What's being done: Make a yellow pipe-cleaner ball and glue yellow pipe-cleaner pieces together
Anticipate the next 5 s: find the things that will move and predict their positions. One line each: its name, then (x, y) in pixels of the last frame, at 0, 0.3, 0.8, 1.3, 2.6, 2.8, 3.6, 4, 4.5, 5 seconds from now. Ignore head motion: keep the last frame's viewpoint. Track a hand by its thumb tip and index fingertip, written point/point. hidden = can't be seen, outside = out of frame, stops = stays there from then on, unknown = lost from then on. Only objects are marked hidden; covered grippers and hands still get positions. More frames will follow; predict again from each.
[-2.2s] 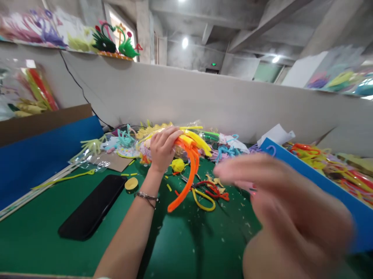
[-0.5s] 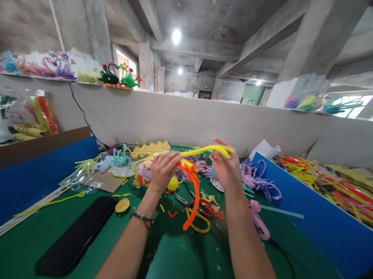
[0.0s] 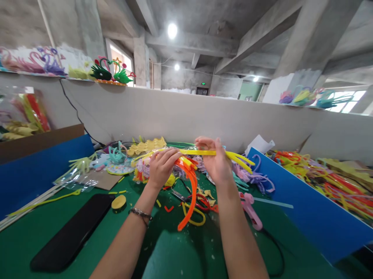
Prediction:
clear plastic bag of orange and yellow pipe cleaners: (162, 161) (158, 159) (160, 160) (157, 163) (113, 159) stops
bunch of yellow pipe cleaners: (213, 153) (208, 156) (201, 159) (205, 161) (196, 167) (186, 174) (173, 203) (178, 208) (175, 211) (173, 226)
long yellow pipe cleaner: hidden hidden hidden hidden (153, 97) (146, 128) (137, 187) (133, 212) (159, 212) (163, 230)
left hand: (175, 157)/(182, 154) (172, 156)/(178, 152) (172, 156)/(180, 151) (179, 159)/(185, 156) (168, 129)/(177, 127) (160, 138)/(164, 144) unknown

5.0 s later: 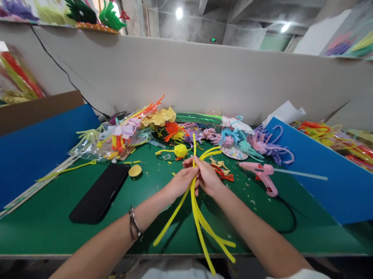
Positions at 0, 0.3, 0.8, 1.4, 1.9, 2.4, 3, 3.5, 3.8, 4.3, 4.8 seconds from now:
bunch of yellow pipe cleaners: (194, 194) (185, 190) (172, 179) (171, 180) (168, 194) (175, 197) (163, 190) (167, 191) (176, 192) (180, 195) (174, 195)
scissors with red and yellow handles: (208, 175) (208, 175) (208, 175) (208, 175) (208, 175) (208, 175) (207, 173) (214, 175) (221, 186) (212, 194) (210, 194)
left hand: (202, 166)/(199, 179) (199, 175)/(200, 177) (187, 173)/(185, 184) (179, 177)/(171, 186) (186, 180)/(190, 191) (192, 183)/(192, 186) (184, 176)/(174, 186) (178, 171)/(174, 179) (187, 171)/(183, 182) (196, 178)/(196, 190) (196, 183)/(197, 194)
right hand: (192, 154)/(188, 163) (193, 154)/(197, 160) (204, 162)/(203, 163) (209, 163)/(208, 165) (199, 170)/(197, 170) (201, 166)/(201, 168) (208, 169)/(204, 168) (218, 179)/(218, 178) (215, 192)/(220, 195) (206, 203)/(212, 203) (206, 202)/(209, 206)

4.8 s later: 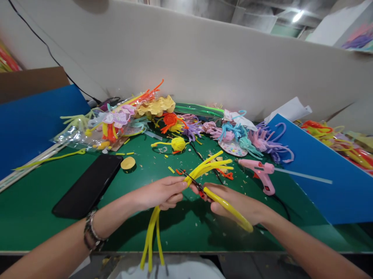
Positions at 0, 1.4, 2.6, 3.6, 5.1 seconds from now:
bunch of yellow pipe cleaners: (169, 194) (161, 199) (165, 202) (163, 174) (176, 195)
scissors with red and yellow handles: (209, 195) (206, 190) hidden (231, 169) (202, 206)
left hand: (194, 182)/(195, 193) (192, 178)/(188, 188) (194, 184)/(193, 190) (169, 167)/(164, 176) (184, 190)/(173, 202)
right hand: (205, 204)/(206, 206) (201, 188)/(209, 205) unknown

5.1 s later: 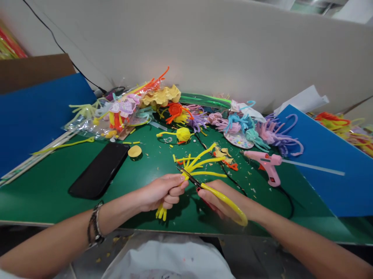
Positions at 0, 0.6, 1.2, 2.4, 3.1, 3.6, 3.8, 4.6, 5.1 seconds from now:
bunch of yellow pipe cleaners: (182, 180) (166, 188) (157, 133) (161, 132) stops
scissors with red and yellow handles: (207, 191) (217, 171) (220, 150) (221, 144) stops
pink hot glue gun: (268, 163) (268, 163) (268, 163) (268, 163) (268, 163) (268, 163) (268, 163) (277, 134) (225, 145)
short yellow pipe-cleaner piece: hidden hidden hidden (201, 163) (203, 165) (195, 156) (190, 152) (174, 139) (173, 139)
left hand: (189, 177)/(179, 188) (182, 173)/(178, 183) (166, 143)/(167, 135) (204, 167)/(201, 175) (200, 170)/(202, 178) (199, 163)/(198, 168) (198, 157)/(195, 160) (180, 139)/(181, 140) (179, 139)/(178, 141)
right hand: (194, 192)/(212, 206) (209, 164)/(217, 182) (220, 146)/(223, 144) (201, 151)/(206, 160) (206, 153)/(210, 162) (235, 166)/(235, 174) (265, 167)/(277, 173) (258, 144)/(269, 148) (215, 155)/(224, 162)

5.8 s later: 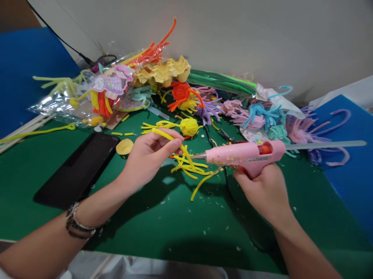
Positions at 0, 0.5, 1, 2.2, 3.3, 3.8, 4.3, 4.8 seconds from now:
pink hot glue gun: (252, 156) (252, 156) (249, 158) (309, 180) (312, 187) stops
short yellow pipe-cleaner piece: (175, 141) (171, 138) (169, 136) (164, 134) (186, 175) (188, 188) (187, 190) (189, 191)
short yellow pipe-cleaner piece: (200, 183) (200, 183) (200, 183) (200, 183) (201, 181) (193, 188) (191, 190) (191, 193)
left hand: (182, 141)/(182, 141) (177, 137)/(177, 137) (175, 134)/(174, 133) (170, 131)/(168, 134) (193, 173)/(186, 174) (198, 187)/(192, 192) (199, 199)/(194, 200) (201, 202)/(193, 201)
right hand: (237, 168)/(249, 180) (239, 169)/(248, 179) (239, 171)/(244, 178) (292, 185)/(292, 187) (214, 174)/(211, 173) (211, 172)/(210, 175) (195, 171)/(194, 170) (195, 166)/(197, 178)

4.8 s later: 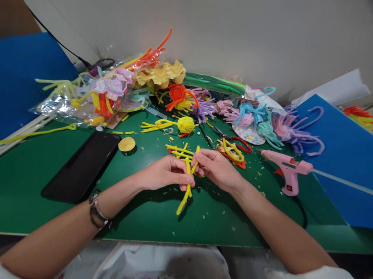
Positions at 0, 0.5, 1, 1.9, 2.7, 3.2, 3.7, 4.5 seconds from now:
short yellow pipe-cleaner piece: (189, 177) (188, 177) (188, 180) (185, 169) (187, 170) (187, 169) (189, 169) (190, 164)
short yellow pipe-cleaner piece: (191, 178) (190, 183) (192, 181) (196, 171) (193, 172) (192, 170) (193, 169) (195, 167)
left hand: (199, 184)/(193, 186) (199, 185)/(189, 187) (198, 184)/(193, 188) (191, 162)/(187, 165) (193, 162)/(191, 165) (194, 161)/(188, 164) (194, 161)/(190, 163) (195, 170)/(190, 170)
right hand: (193, 154)/(195, 166) (198, 154)/(203, 163) (196, 155)/(198, 163) (197, 163)/(198, 167) (191, 167)/(196, 170) (191, 167)/(195, 169) (192, 163)/(197, 166) (193, 161)/(199, 165)

